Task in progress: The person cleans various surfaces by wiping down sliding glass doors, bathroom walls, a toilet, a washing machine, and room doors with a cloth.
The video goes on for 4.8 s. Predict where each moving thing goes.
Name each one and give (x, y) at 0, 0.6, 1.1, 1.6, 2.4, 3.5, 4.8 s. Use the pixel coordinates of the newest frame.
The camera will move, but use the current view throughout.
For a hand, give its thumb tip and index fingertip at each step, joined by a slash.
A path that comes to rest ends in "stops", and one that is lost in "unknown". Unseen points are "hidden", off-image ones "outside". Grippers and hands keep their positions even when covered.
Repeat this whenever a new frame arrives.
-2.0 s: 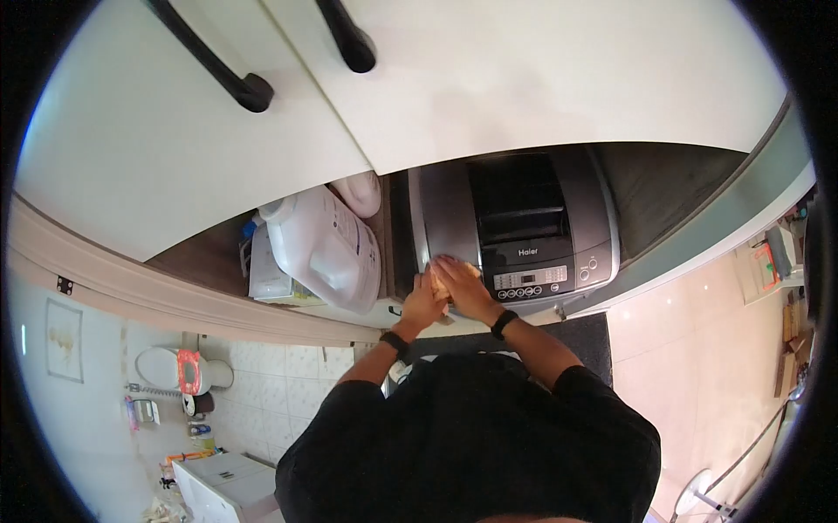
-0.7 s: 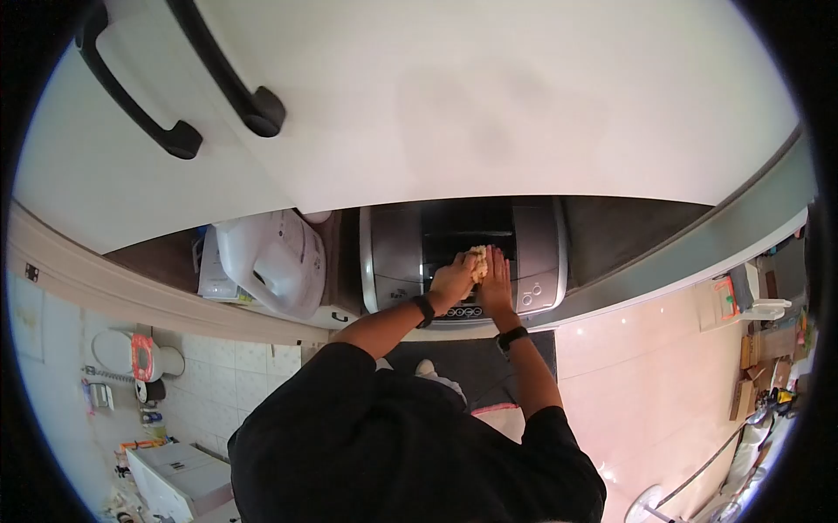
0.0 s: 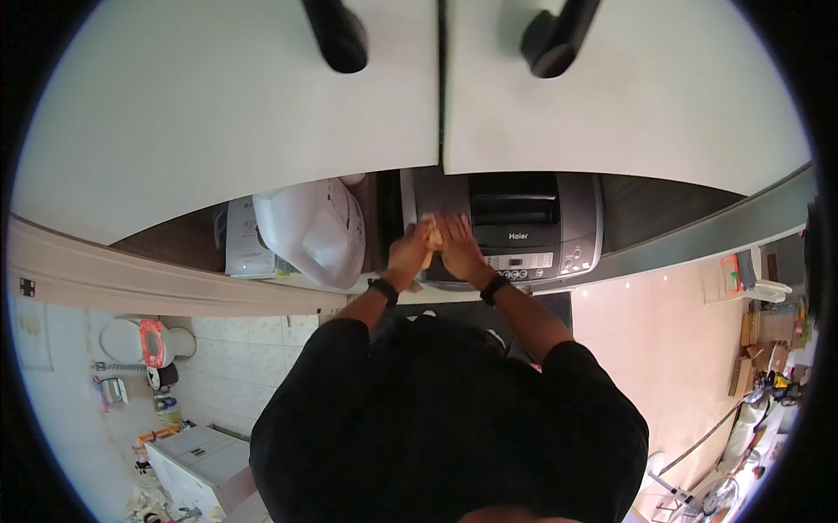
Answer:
yellow fluffy cloth: (433, 239) (475, 221) (434, 265) (520, 238) (592, 235) (595, 210) (515, 201)
left hand: (426, 245)/(424, 224) (466, 234)/(468, 214) (424, 275)/(426, 254) (512, 241)/(518, 223) (583, 241)/(585, 224) (587, 218)/(589, 202) (511, 198)/(504, 190)
right hand: (445, 246)/(439, 215) (480, 240)/(491, 218) (434, 267)/(427, 247) (531, 239)/(526, 213) (599, 242)/(600, 218) (594, 218)/(606, 192) (524, 206)/(522, 180)

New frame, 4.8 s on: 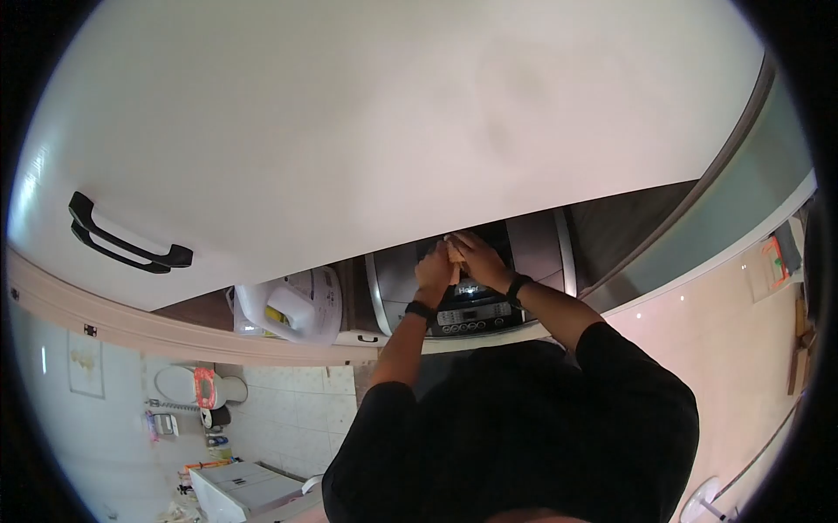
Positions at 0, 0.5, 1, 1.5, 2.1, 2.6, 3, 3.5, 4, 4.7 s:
yellow fluffy cloth: (453, 258) (508, 242) (529, 308) (630, 296) (689, 291) (732, 267) (730, 267) (756, 259) (745, 266) (695, 264)
left hand: (449, 255)/(443, 249) (502, 232)/(500, 222) (523, 304)/(525, 283) (613, 309)/(626, 282) (681, 307)/(697, 289) (727, 281)/(745, 266) (729, 282)/(743, 265) (751, 273)/(762, 262) (739, 288)/(743, 280) (702, 274)/(697, 267)
right hand: (464, 260)/(452, 236) (513, 254)/(510, 223) (535, 312)/(532, 285) (631, 326)/(638, 293) (680, 305)/(691, 285) (719, 275)/(738, 264) (724, 263)/(733, 250) (738, 270)/(755, 259) (717, 283)/(733, 271) (686, 288)/(700, 273)

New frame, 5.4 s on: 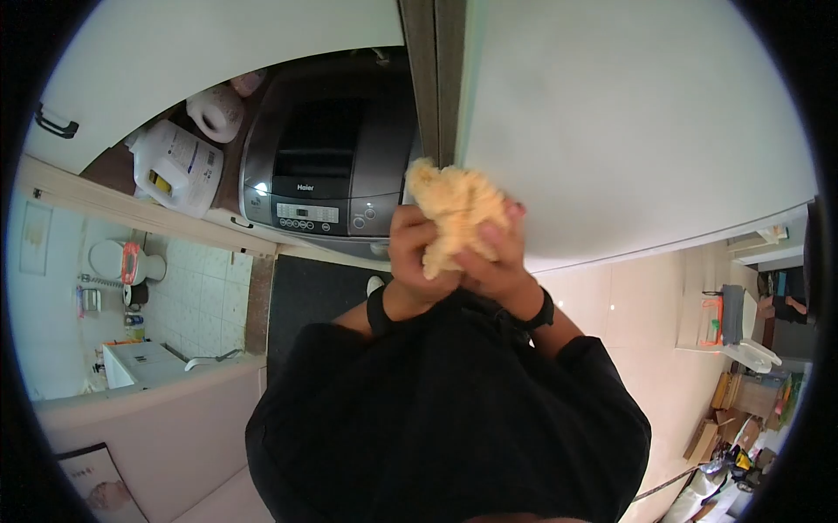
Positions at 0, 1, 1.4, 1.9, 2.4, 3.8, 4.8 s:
yellow fluffy cloth: (454, 212) (605, 210) (516, 253) (425, 243) (342, 215) (254, 186) (238, 176)
left hand: (476, 245)/(440, 219) (579, 268)/(593, 228) (497, 280)/(498, 261) (420, 273)/(418, 246) (350, 236)/(338, 218) (255, 203)/(249, 190) (233, 189)/(230, 180)
right hand: (446, 249)/(446, 246) (523, 238)/(564, 223) (489, 272)/(511, 258) (431, 290)/(422, 268) (354, 245)/(334, 219) (254, 214)/(243, 188) (242, 203)/(235, 177)

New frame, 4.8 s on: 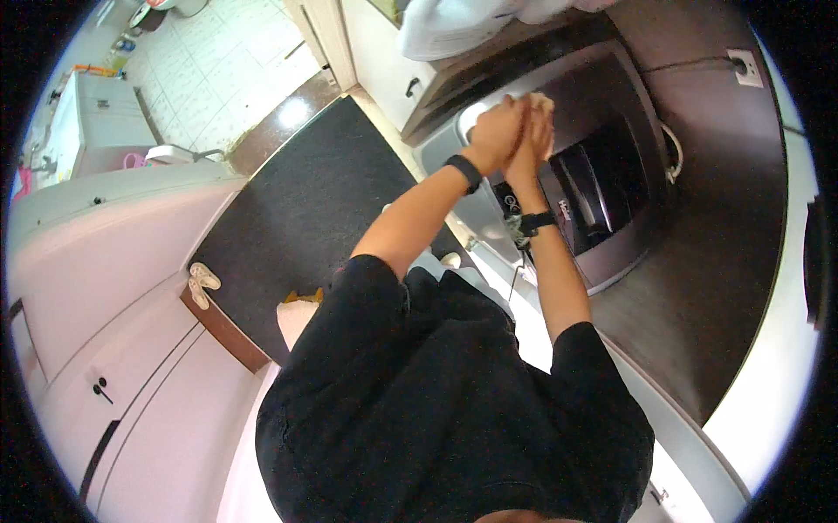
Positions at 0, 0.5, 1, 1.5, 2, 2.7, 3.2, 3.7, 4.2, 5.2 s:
yellow fluffy cloth: (540, 114) (473, 143) (206, 203) (44, 282) (30, 257) (37, 290) (57, 288) (55, 281) (37, 297) (52, 262)
left hand: (521, 119)/(524, 100) (466, 164)/(462, 147) (221, 207)/(207, 194) (57, 274)/(41, 283) (37, 262)/(26, 266) (45, 296)/(39, 298) (64, 292)/(60, 293) (61, 288)/(55, 287) (40, 302)/(36, 304) (55, 273)/(48, 270)
right hand: (496, 130)/(528, 102) (460, 173)/(466, 145) (235, 211)/(204, 201) (55, 271)/(38, 285) (44, 265)/(32, 270) (50, 297)/(39, 306) (68, 298)/(56, 304) (69, 289)/(57, 293) (51, 308)/(42, 310) (70, 272)/(56, 268)

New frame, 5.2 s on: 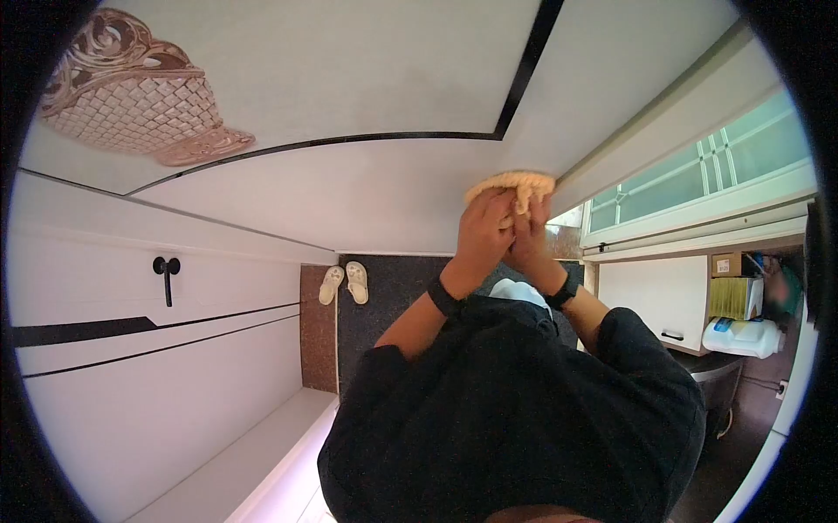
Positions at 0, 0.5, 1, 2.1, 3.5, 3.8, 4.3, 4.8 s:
yellow fluffy cloth: (513, 191) (473, 208) (528, 185) (254, 203) (240, 195) (309, 213) (332, 191) (292, 203)
left hand: (514, 214)/(512, 192) (464, 223)/(456, 206) (527, 206)/(516, 184) (253, 218)/(244, 207) (236, 206)/(225, 198) (300, 225)/(297, 213) (315, 213)/(309, 193) (279, 215)/(274, 199)
right hand: (492, 228)/(507, 203) (468, 241)/(459, 224) (515, 223)/(519, 205) (269, 238)/(242, 221) (250, 230)/(233, 214) (319, 245)/(301, 227) (329, 215)/(325, 199) (291, 230)/(272, 213)

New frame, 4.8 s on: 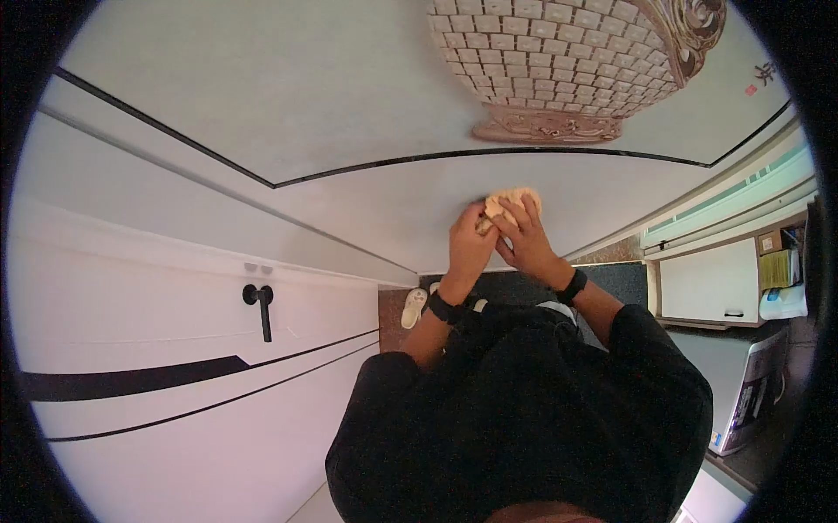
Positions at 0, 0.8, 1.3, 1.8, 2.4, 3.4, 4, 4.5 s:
yellow fluffy cloth: (511, 207) (510, 220) (463, 228) (353, 232) (417, 224) (414, 215) (591, 40) (604, 140)
left hand: (496, 220)/(488, 203) (502, 230)/(493, 217) (458, 243)/(450, 238) (354, 243)/(355, 241) (405, 238)/(400, 225) (408, 233)/(396, 215) (598, 167)/(597, 88) (587, 205)/(588, 167)
right hand: (498, 237)/(491, 217) (509, 248)/(498, 228) (470, 258)/(448, 240) (371, 261)/(338, 246) (418, 255)/(399, 233) (415, 261)/(393, 241) (560, 156)/(592, 88) (570, 204)/(594, 163)

